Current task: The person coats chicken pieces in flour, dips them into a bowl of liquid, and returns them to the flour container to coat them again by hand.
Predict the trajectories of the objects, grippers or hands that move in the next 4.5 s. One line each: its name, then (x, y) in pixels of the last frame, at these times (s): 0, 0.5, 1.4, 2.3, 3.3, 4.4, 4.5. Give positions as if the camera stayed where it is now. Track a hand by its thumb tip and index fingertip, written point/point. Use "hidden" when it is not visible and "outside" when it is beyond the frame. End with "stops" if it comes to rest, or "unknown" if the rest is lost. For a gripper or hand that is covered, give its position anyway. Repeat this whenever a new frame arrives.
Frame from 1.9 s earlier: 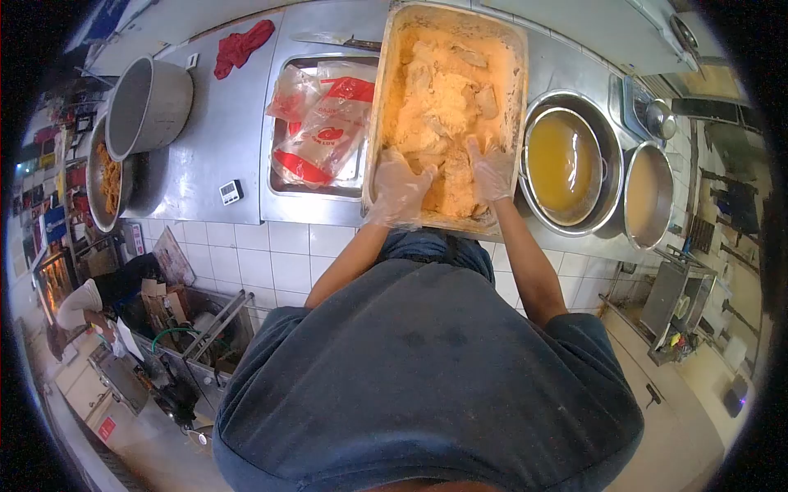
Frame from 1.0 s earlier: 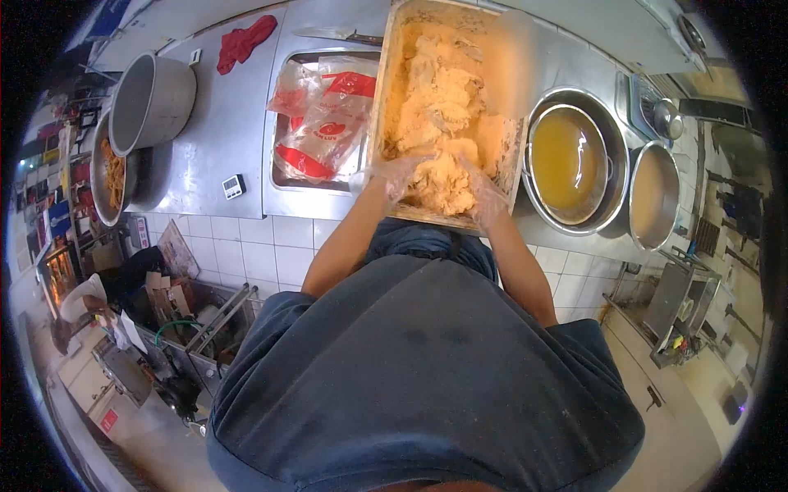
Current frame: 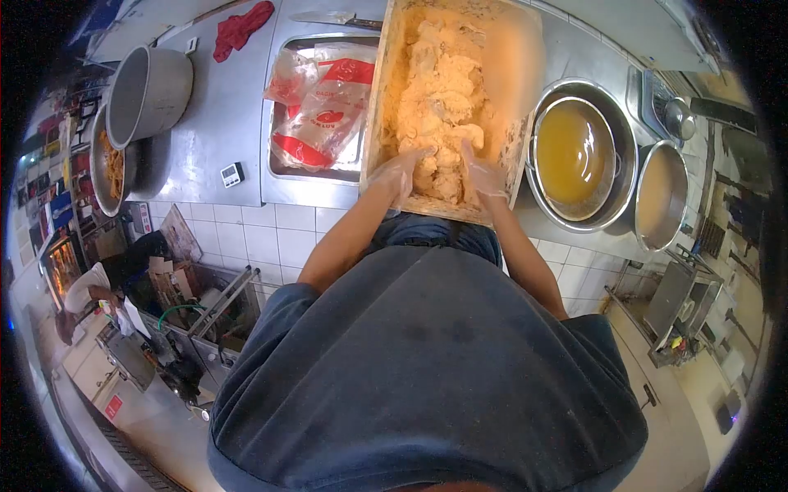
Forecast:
left hand: (433, 144)/(424, 164) (442, 159)/(443, 146) (425, 147)/(409, 128) (439, 59)/(432, 65) (439, 47)/(422, 56) (421, 92)/(422, 111) (410, 79)/(421, 95)
right hand: (456, 150)/(474, 163) (470, 153)/(457, 154) (433, 24)/(437, 18) (463, 66)/(453, 72) (435, 36)/(441, 48) (399, 40)/(402, 30) (413, 46)/(403, 50)

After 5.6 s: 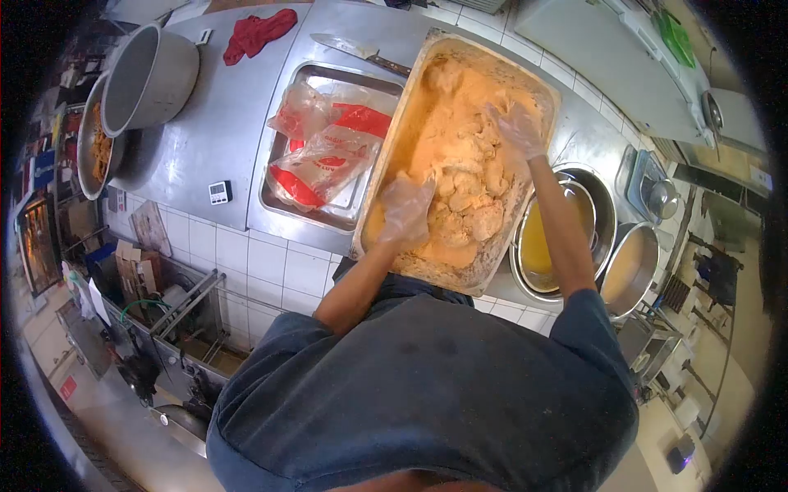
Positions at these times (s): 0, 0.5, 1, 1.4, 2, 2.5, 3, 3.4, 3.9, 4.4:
left hand: (438, 202)/(421, 187) (434, 160)/(453, 173) (463, 142)/(450, 126) (426, 220)/(400, 212) (446, 214)/(442, 203) (420, 222)/(399, 212) (425, 223)/(415, 217) (414, 229)/(406, 203) (433, 190)/(414, 180) (404, 239)/(395, 214)
right hand: (486, 119)/(499, 109) (482, 133)/(479, 131) (514, 124)/(496, 127) (479, 171)/(491, 179) (455, 199)/(460, 183) (455, 226)/(467, 232) (458, 225)/(449, 214) (481, 229)/(481, 214) (466, 186)/(462, 180) (454, 216)/(452, 212)

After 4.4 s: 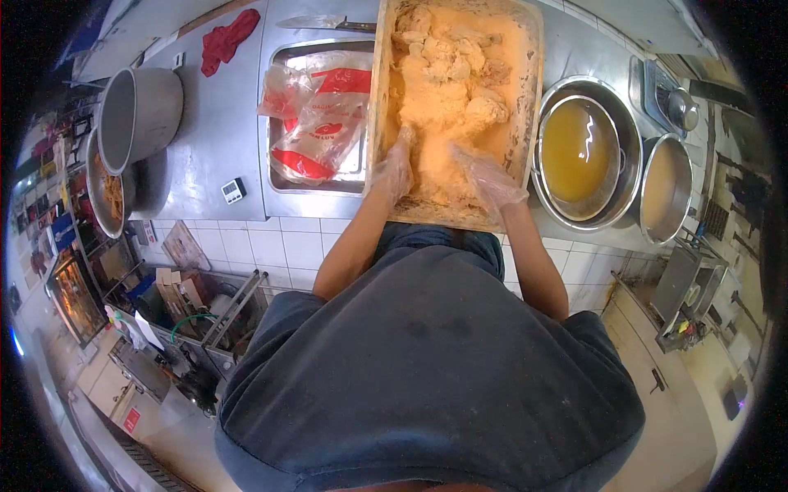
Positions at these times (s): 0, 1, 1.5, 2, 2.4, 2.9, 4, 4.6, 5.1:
flour-coated chicken piece: hidden hidden (471, 153) (462, 145) (461, 176) (456, 144) hidden hidden (465, 164)
flour-coated chicken piece: hidden hidden (423, 146) (419, 150) (414, 155) (417, 144) (399, 152) stops
left hand: (415, 185)/(401, 163) (443, 173)/(441, 165) (439, 157)/(436, 147) (427, 160)/(429, 156) (426, 175)/(426, 157) (413, 167)/(407, 154) (432, 173)/(418, 176) (422, 183)/(431, 155) (448, 161)/(432, 155)
right hand: (457, 148)/(458, 147) (460, 158)/(450, 163) (463, 173)/(477, 163) (465, 189)/(466, 170) (453, 188)/(458, 171) (444, 162)/(459, 153) (470, 187)/(475, 185) (456, 166)/(457, 161) (448, 180)/(447, 165)

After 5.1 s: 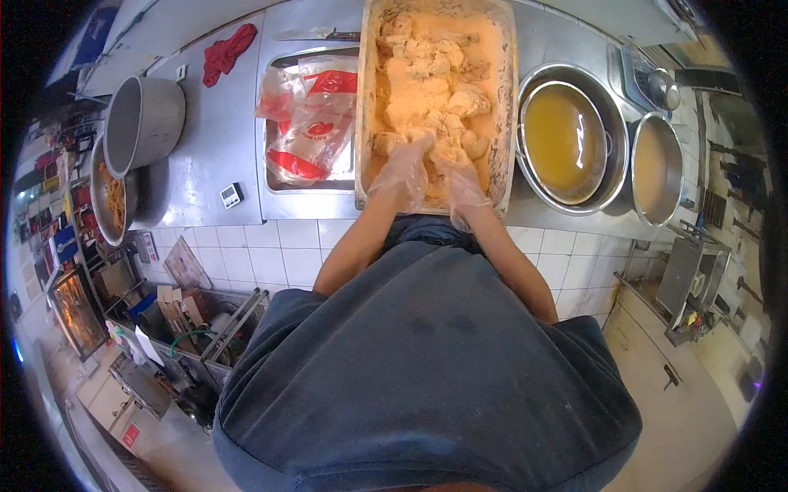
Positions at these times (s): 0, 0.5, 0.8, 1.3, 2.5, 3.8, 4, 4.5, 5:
flour-coated chicken piece: (451, 153) (465, 147) (471, 174) (470, 178) (607, 156) hidden hidden hidden hidden
flour-coated chicken piece: (387, 144) (386, 141) (388, 141) (406, 152) (566, 121) hidden hidden hidden hidden
left hand: (432, 147)/(419, 145) (429, 151)/(406, 141) (393, 156)/(392, 136) (406, 161)/(399, 147) (576, 137)/(570, 119) (400, 79)/(406, 92) (390, 67)/(404, 70) (407, 69)/(403, 70) (389, 95)/(391, 95)
right hand: (435, 168)/(434, 155) (453, 167)/(454, 149) (471, 185)/(470, 167) (473, 190)/(471, 178) (609, 147)/(613, 139) (390, 44)/(399, 32) (390, 48)/(390, 45) (431, 56)/(426, 57) (405, 32)/(407, 30)

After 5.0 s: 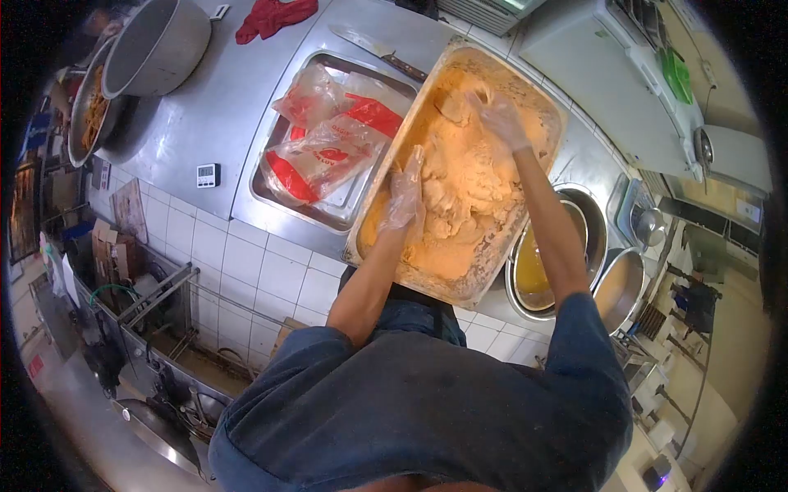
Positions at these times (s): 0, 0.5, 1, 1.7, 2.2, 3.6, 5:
flour-coated chicken piece: hidden hidden (490, 147) (479, 257) (464, 264) (521, 276) hidden
flour-coated chicken piece: hidden hidden hidden hidden (422, 226) (504, 219) hidden
left hand: (421, 156)/(418, 152) (431, 147)/(436, 145) (443, 168)/(437, 156) (430, 206)/(431, 209) (453, 224)/(430, 203) (517, 240)/(505, 224) (406, 213)/(385, 199)
right hand: (471, 102)/(470, 99) (451, 125)/(434, 120) (489, 169)/(482, 158) (476, 262)/(475, 242) (470, 258)/(480, 243) (519, 278)/(532, 262) (435, 198)/(433, 179)

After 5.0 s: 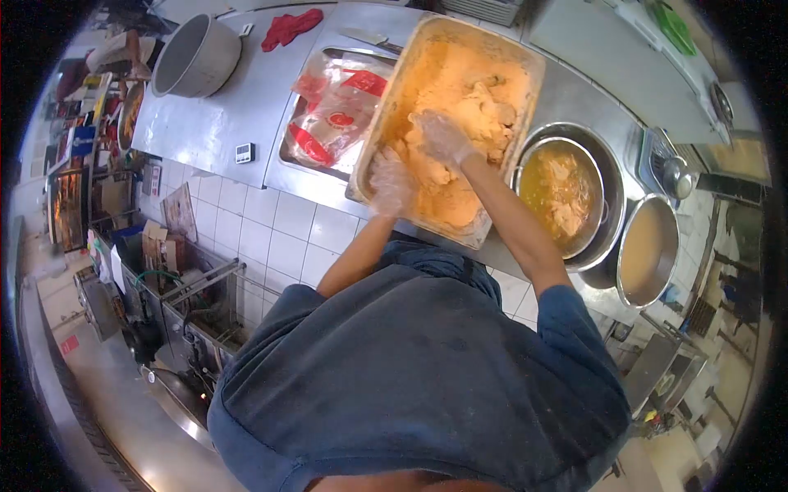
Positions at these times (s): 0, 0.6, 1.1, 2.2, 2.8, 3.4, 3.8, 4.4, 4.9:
flour-coated chicken piece: hidden (428, 148) (468, 167) (545, 182) hidden hidden hidden hidden hidden
flour-coated chicken piece: hidden hidden hidden hidden hidden (409, 167) (399, 147) (413, 158) (392, 149)
left hand: (407, 162)/(386, 151) (410, 139)/(409, 145) (425, 147)/(424, 138) (452, 184)/(429, 150) (432, 189)/(424, 174) (422, 179)/(412, 164) (412, 155)/(411, 143) (426, 170)/(423, 150) (413, 155)/(404, 149)
right hand: (424, 139)/(420, 123) (422, 153)/(429, 147) (463, 170)/(469, 153) (547, 183)/(554, 178) (487, 167)/(492, 150) (447, 178)/(453, 160) (451, 163)/(448, 155) (437, 179)/(440, 156) (435, 178)/(439, 165)

